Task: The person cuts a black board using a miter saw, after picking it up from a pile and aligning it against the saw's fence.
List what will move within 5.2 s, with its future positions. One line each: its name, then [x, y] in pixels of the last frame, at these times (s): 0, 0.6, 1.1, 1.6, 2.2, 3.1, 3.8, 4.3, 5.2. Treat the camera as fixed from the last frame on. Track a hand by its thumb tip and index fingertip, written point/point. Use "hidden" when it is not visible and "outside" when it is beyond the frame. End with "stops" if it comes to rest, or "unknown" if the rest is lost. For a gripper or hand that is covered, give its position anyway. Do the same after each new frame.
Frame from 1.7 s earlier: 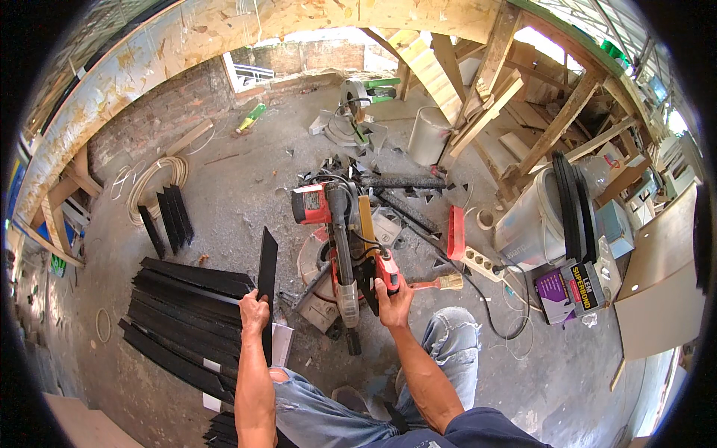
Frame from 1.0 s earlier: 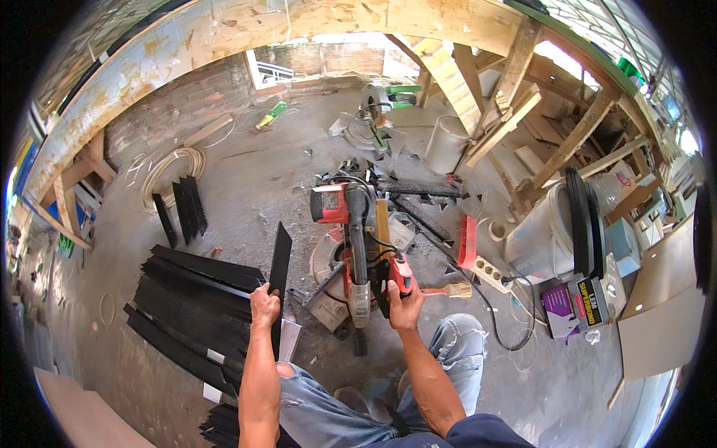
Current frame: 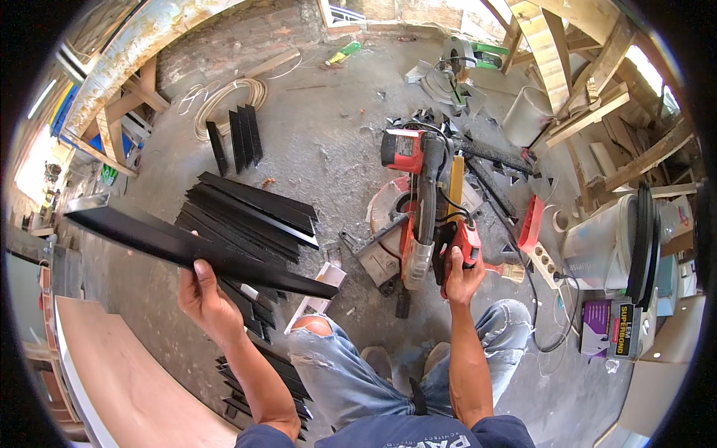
black board with mitered ends: [204, 256] [208, 288] [217, 244] [263, 218] [262, 210] [259, 203] stops
long black board: [202, 275] [202, 275] [202, 275] [202, 275] [202, 275] [202, 275] [208, 284] [203, 285] [160, 288]
red and black miter saw: [423, 213] [425, 214] [424, 216] [425, 202] [428, 201] [415, 204] [435, 193] [429, 184] [429, 184]
left hand: [197, 259]/[197, 239] [227, 295]/[218, 276] [236, 251]/[236, 258] [256, 215]/[256, 224] [246, 216]/[240, 217] [240, 304]/[229, 316] [237, 311]/[234, 317] [240, 319]/[236, 318] [215, 306]/[225, 312]
right hand: [458, 247]/[459, 246] [458, 249]/[460, 246] [460, 249]/[463, 243] [458, 255]/[465, 245] [463, 260]/[469, 254] [459, 235]/[459, 238] [479, 115]/[471, 125] [412, 220]/[423, 220] [512, 176]/[513, 173]

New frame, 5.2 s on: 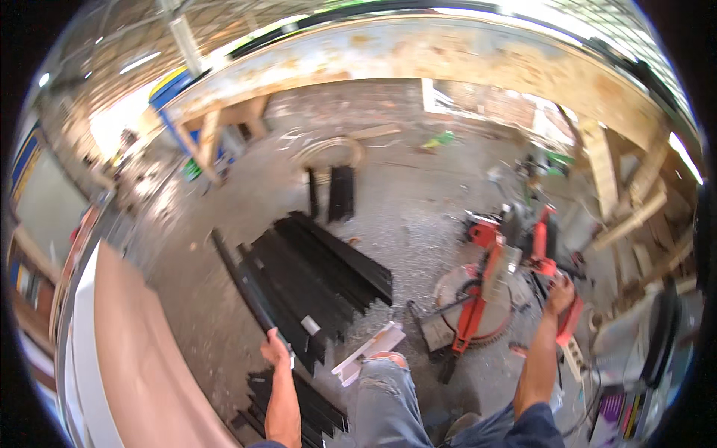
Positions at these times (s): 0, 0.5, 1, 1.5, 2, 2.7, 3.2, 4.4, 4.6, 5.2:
long black board: [247, 291] [255, 250] [394, 261] [427, 335] [421, 342] [403, 332] [406, 331] [409, 336] stops
left hand: [273, 328]/[278, 337] [294, 339]/[290, 342] [335, 346]/[323, 341] [333, 354]/[326, 339] [324, 367]/[321, 355] [316, 366]/[314, 357] [325, 358]/[325, 350] [449, 315]/[432, 307] [450, 314]/[438, 309] [449, 318]/[439, 313]
right hand: [561, 275]/[562, 272] [507, 252]/[508, 240] [424, 268]/[423, 258] [485, 339]/[476, 337] [464, 338]/[472, 341] [449, 319]/[453, 324] [449, 320]/[450, 325] stops

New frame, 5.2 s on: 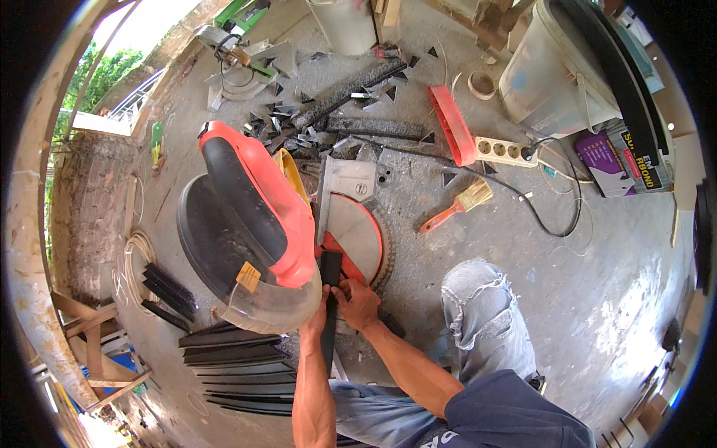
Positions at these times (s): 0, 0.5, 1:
long black board: [329, 334] [337, 318] [325, 346]
right hand: [334, 288]/[342, 286] [342, 286]/[348, 285] [363, 257]/[366, 255]

